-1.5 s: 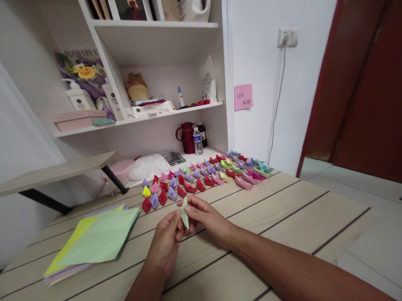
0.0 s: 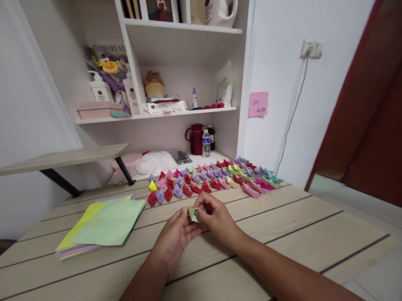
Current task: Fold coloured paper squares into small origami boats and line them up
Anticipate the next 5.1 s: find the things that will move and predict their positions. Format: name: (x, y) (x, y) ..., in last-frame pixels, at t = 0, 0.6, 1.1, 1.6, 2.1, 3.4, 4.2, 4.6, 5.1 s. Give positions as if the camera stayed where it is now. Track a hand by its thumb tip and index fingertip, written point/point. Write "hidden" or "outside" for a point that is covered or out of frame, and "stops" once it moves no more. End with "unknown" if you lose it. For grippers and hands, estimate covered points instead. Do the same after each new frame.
light green origami paper boat: (193, 214) (192, 215) (188, 210) (190, 211) (188, 207) (191, 210) (192, 213) (194, 205) (198, 201)
left hand: (192, 208)/(196, 211) (194, 212)/(194, 210) (188, 209)/(187, 211) (190, 210)/(191, 213) (182, 203)/(188, 207) (193, 210)/(189, 216) (196, 212)/(189, 220) (189, 203)/(188, 211) (191, 206)/(192, 209)
right hand: (196, 213)/(197, 211) (193, 213)/(193, 211) (194, 200)/(194, 217) (188, 217)/(195, 225) (191, 209)/(197, 220) (191, 206)/(195, 213) (194, 212)/(195, 210) (194, 206)/(198, 207) (197, 202)/(202, 204)

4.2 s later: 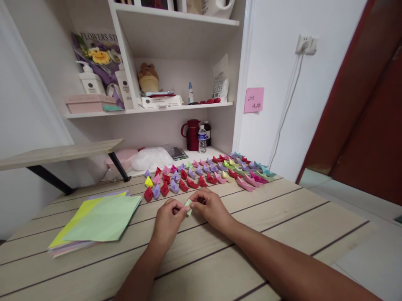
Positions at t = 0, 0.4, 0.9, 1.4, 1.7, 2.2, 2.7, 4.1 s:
light green origami paper boat: (188, 207) (190, 199) (194, 195) (190, 201) (187, 202) (190, 201) (190, 209) (186, 208)
left hand: (192, 205)/(186, 213) (185, 197)/(184, 205) (187, 200)/(189, 203) (186, 199)/(185, 214) (184, 197)/(183, 212) (183, 202)/(178, 194) (190, 206)/(188, 203) (184, 201)/(183, 203)
right hand: (191, 206)/(191, 204) (191, 200)/(194, 201) (193, 196)/(198, 198) (193, 200)/(195, 200) (193, 200)/(193, 202) (196, 199)/(194, 201) (193, 204)/(191, 204) (191, 210)/(187, 197)

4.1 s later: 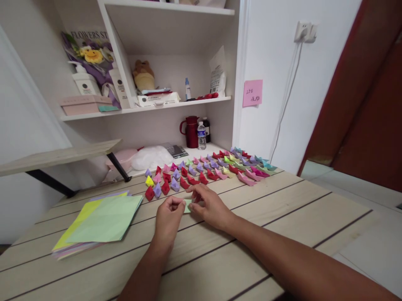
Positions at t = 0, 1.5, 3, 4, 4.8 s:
left hand: (185, 199)/(184, 201) (191, 204)/(191, 206) (188, 204)/(190, 206) (188, 212)/(184, 209) (189, 210)/(188, 208)
right hand: (193, 207)/(187, 194) (195, 207)/(186, 194) (198, 206)/(192, 204) (197, 208)/(194, 207) (194, 209)/(191, 208)

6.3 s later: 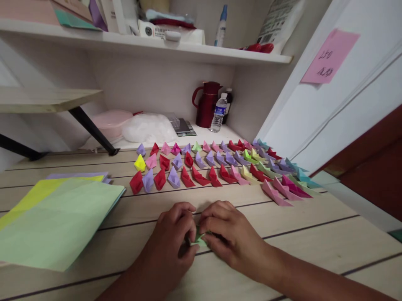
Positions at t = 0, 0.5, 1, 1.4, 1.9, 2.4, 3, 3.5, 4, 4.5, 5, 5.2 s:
light green origami paper boat: (200, 240) (200, 233) (200, 228) (203, 229) (201, 227) (205, 231) (201, 229) (203, 231) (201, 226) (203, 227) (200, 224) (198, 230)
left hand: (186, 246)/(191, 243) (187, 241)/(190, 240) (187, 235)/(197, 231) (189, 234)/(199, 234) (187, 233)/(196, 234) (194, 238)/(202, 242) (193, 232)/(197, 239) (188, 231)/(191, 237) (189, 230)/(189, 236) (190, 229)/(186, 234) (191, 233)/(186, 202) (191, 235)/(195, 228)
right hand: (204, 235)/(201, 239) (203, 230)/(204, 232) (203, 228)/(205, 230) (204, 230)/(200, 229) (204, 231)/(209, 235) (207, 229)/(213, 232) (202, 233)/(209, 235) (207, 224)/(206, 233) (199, 237)/(207, 237) (204, 232)/(211, 235) (211, 225)/(215, 229) (212, 229)/(214, 235)

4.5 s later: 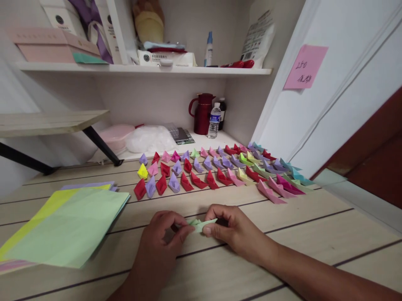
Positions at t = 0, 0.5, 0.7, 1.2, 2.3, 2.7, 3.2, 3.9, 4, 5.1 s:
light green origami paper boat: (200, 225) (198, 223) (197, 229) (200, 230) (200, 233) (199, 234) (206, 227) (202, 236) (204, 235) (203, 226)
left hand: (189, 227)/(185, 233) (191, 232)/(186, 204) (192, 235)/(195, 228) (197, 237)/(195, 238) (198, 239)/(197, 238) (198, 241)/(197, 240) (198, 235)/(200, 239) (199, 235)/(201, 237) (196, 232)/(201, 237) (193, 230)/(195, 233)
right hand: (202, 229)/(209, 232) (208, 223)/(212, 227) (208, 226)/(211, 232) (209, 231)/(205, 225) (205, 231)/(208, 231) (207, 231)/(207, 234) (202, 234)/(200, 216) (208, 230)/(211, 235) (207, 231)/(211, 236) (197, 230)/(206, 234)

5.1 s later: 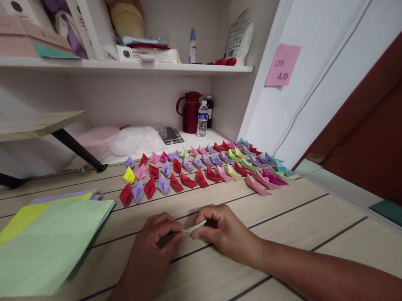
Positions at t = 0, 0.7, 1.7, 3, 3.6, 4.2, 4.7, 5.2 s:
light green origami paper boat: (193, 227) (188, 234) (192, 219) (187, 236) (190, 234) stops
left hand: (184, 233)/(186, 236) (187, 234)/(189, 241) (192, 240)/(188, 233) (194, 241)/(186, 248) (194, 242)/(192, 251) (195, 243)/(192, 241) (191, 242)/(194, 248) (190, 237)/(192, 248)
right hand: (188, 233)/(197, 236) (193, 232)/(191, 227) (201, 220)/(206, 230) (190, 235)/(195, 246) (193, 233)/(199, 244) (193, 231)/(199, 242) (188, 247)/(194, 250) (189, 241)/(192, 255)

